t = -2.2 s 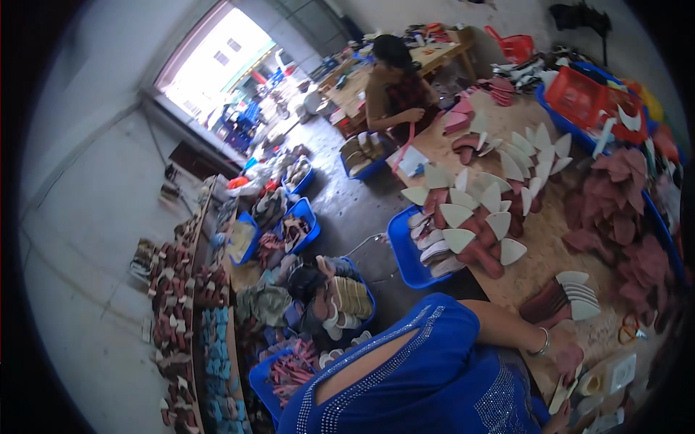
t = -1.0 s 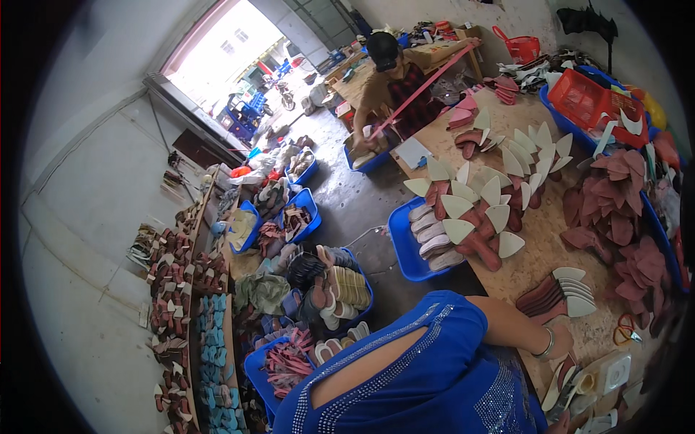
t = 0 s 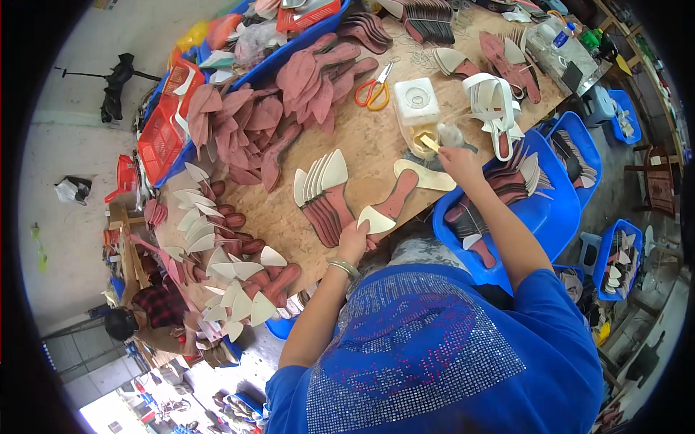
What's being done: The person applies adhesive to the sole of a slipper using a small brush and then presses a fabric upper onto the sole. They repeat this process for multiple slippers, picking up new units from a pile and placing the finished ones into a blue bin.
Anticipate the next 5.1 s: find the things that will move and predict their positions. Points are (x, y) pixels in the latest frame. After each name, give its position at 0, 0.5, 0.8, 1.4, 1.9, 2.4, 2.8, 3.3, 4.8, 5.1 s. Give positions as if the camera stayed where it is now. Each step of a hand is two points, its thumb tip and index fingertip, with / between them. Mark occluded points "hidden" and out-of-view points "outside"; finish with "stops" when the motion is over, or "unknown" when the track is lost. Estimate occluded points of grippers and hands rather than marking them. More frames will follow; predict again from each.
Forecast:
small glue brush: (433, 145) (438, 151) (423, 200) (429, 177) (411, 180) (388, 200) (414, 169) (417, 196) (417, 157) (426, 167)
maroon insole with white toe: (391, 203) (392, 201) (392, 200) (393, 201) (393, 201) (396, 196) (391, 199) (393, 199) (309, 178) (268, 159)
left hand: (367, 220)/(373, 229) (368, 217)/(376, 226) (366, 214)/(373, 223) (367, 215)/(373, 222) (369, 214)/(375, 223) (371, 214)/(377, 220) (367, 214)/(374, 221) (367, 213)/(374, 219) (292, 214)/(301, 216) (255, 188)/(246, 171)
right hand: (442, 155)/(442, 152) (448, 163)/(449, 162) (443, 210)/(440, 206) (443, 182)/(441, 180) (424, 185)/(423, 182) (404, 206)/(403, 201) (429, 177)/(427, 174) (434, 211)/(431, 204) (433, 165)/(433, 159) (445, 184)/(445, 176)

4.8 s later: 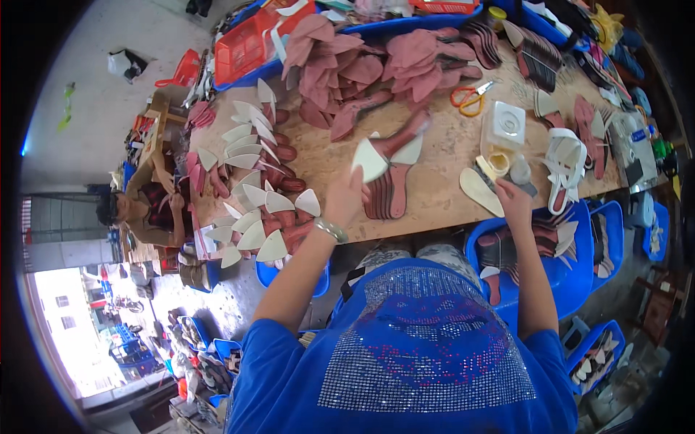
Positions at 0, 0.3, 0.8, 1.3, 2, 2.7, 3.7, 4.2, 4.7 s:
small glue brush: (489, 174) (493, 186) (494, 197) (486, 184) (505, 172) (500, 188) (479, 192) (443, 193) (484, 201)
maroon insole with white toe: (389, 145) (350, 110) (357, 111) stops
maroon insole with white toe: (401, 174) (401, 174) (401, 174) (405, 172) (423, 187) (440, 197) (438, 200) (437, 203) (438, 196)
left hand: (360, 170)/(364, 177) (326, 131)/(324, 112) (344, 148)/(332, 139) (414, 157)/(407, 139) (434, 168)/(426, 170) (421, 206)/(424, 207) (415, 208)/(418, 206) (416, 209)/(417, 205) (415, 199)/(415, 190)
right hand: (499, 188)/(501, 182) (504, 208)/(506, 202) (502, 219)/(505, 211) (496, 207)/(499, 200) (511, 187)/(511, 185) (510, 201)/(509, 196) (485, 203)/(485, 199) (458, 210)/(458, 203) (492, 216)/(490, 214)

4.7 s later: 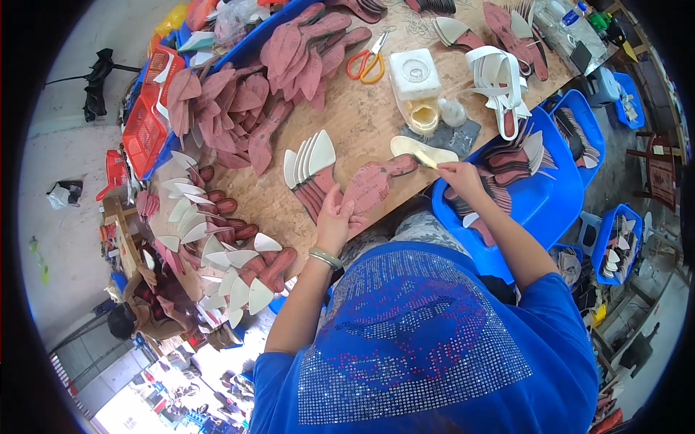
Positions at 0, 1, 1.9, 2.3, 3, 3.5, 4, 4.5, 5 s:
small glue brush: (428, 161) (441, 155) (426, 152) (405, 164) (401, 167) (424, 168) (383, 185) (396, 153) (413, 152)
maroon insole with white toe: (375, 182) (382, 179) (382, 179) (383, 181) (384, 181) (383, 181) (358, 161) (262, 138) (271, 124)
left hand: (351, 199)/(349, 188) (353, 191)/(361, 198) (351, 193)/(359, 198) (353, 193)/(363, 198) (353, 194)/(363, 199) (353, 191)/(361, 196) (326, 190)/(330, 183) (255, 181)/(255, 158) (246, 159)/(241, 140)
right hand: (442, 173)/(441, 171) (453, 166)/(452, 161) (438, 161)/(438, 155) (420, 174)/(418, 170) (420, 178)/(417, 172) (440, 185)/(438, 178) (417, 193)/(404, 191) (425, 166)/(411, 160) (440, 170)/(429, 164)

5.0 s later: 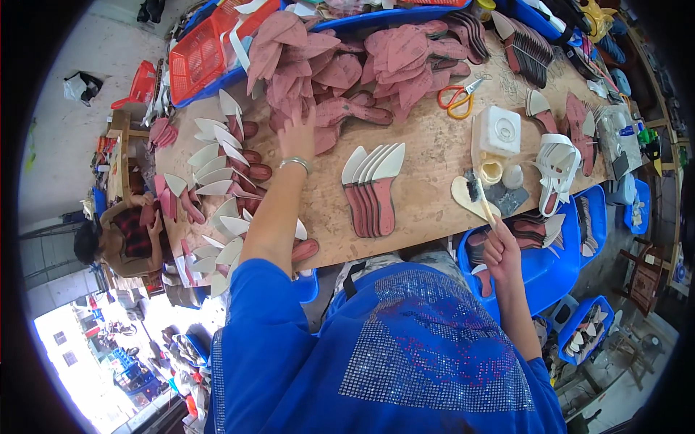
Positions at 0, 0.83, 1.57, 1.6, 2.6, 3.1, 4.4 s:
small glue brush: (483, 201) (501, 185) (494, 202) (491, 204) (469, 205) (460, 204) (488, 190)
maroon insole with white toe: (384, 187) (396, 185) (438, 214) (437, 214) (430, 214) (435, 215) (434, 206)
left hand: (309, 133)/(313, 112) (399, 163)/(399, 160) (432, 229)/(426, 214) (428, 229)/(424, 215) (416, 225)/(414, 213) (427, 217)/(427, 212) (454, 210)/(452, 199)
right hand: (500, 225)/(491, 216) (508, 202)/(508, 197) (501, 217)/(501, 211) (501, 220)/(499, 214) (478, 218)/(477, 213) (475, 227)/(471, 218) (507, 210)/(499, 199)

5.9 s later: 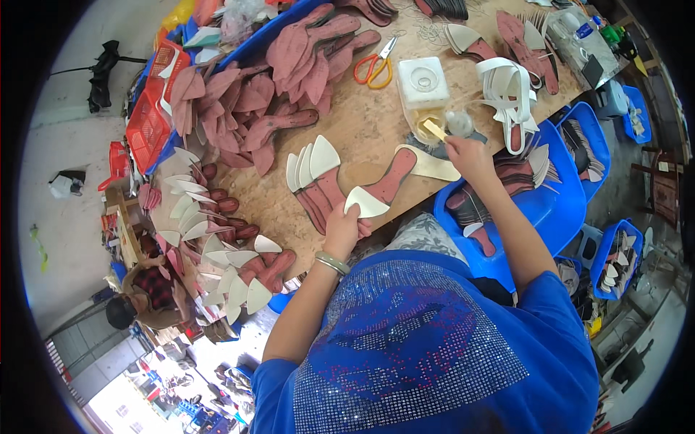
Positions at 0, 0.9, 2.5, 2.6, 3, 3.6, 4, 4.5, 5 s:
small glue brush: (437, 131) (410, 201) (409, 162) (419, 152) (418, 179) (369, 179) (354, 179) (368, 139) (408, 137)
maroon insole with white toe: (383, 187) (389, 186) (389, 192) (390, 190) (387, 191) (374, 173) (362, 175) (299, 156) (268, 132)
left hand: (355, 204)/(364, 207) (361, 203)/(369, 207) (365, 205)/(373, 207) (363, 204)/(372, 207) (364, 203)/(372, 206) (351, 198)/(357, 199) (344, 201)/(350, 197) (291, 186)/(286, 175) (264, 170)/(256, 149)
right hand: (450, 145)/(450, 143) (432, 212)/(428, 206) (427, 173)/(425, 166) (437, 164)/(435, 157) (435, 197)/(434, 190) (394, 189)/(390, 181) (378, 189)/(374, 183) (397, 153)/(389, 145) (433, 155)/(425, 146)

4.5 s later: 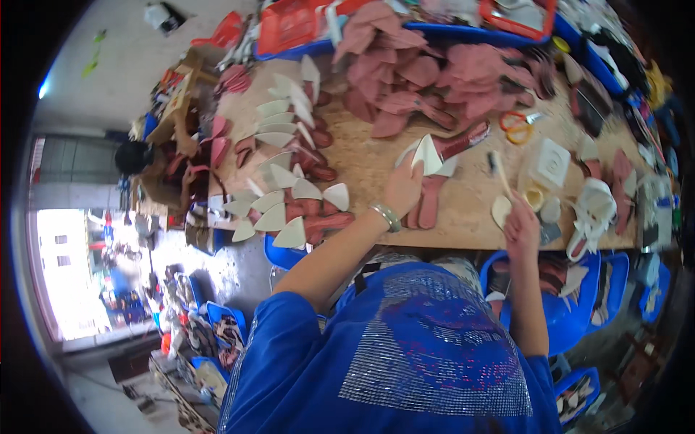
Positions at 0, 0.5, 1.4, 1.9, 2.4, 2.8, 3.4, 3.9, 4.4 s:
small glue brush: (502, 177) (525, 197) (506, 164) (514, 161) (514, 166) (530, 178) (542, 202) (551, 222) (536, 204)
maroon insole with white toe: (447, 149) (410, 107) hidden hidden hidden hidden hidden (433, 114) (433, 114)
maroon insole with white toe: (432, 193) (432, 193) (431, 176) (446, 201) (444, 209) (449, 210) (472, 215) (477, 227) (483, 222)
left hand: (420, 166)/(418, 154) (383, 134)/(388, 113) (464, 168)/(458, 143) (468, 170)/(456, 157) (439, 208)/(433, 199) (446, 202)/(445, 202) (478, 213)/(477, 209) (455, 230)/(456, 227) (466, 230)/(466, 225)
right hand: (517, 203)/(511, 192) (536, 222)/(531, 211) (525, 185)/(519, 175) (531, 184)/(524, 181) (532, 185)/(525, 184) (542, 199)/(538, 188) (562, 223)/(561, 209) (554, 244)/(553, 238) (538, 220)/(539, 216)

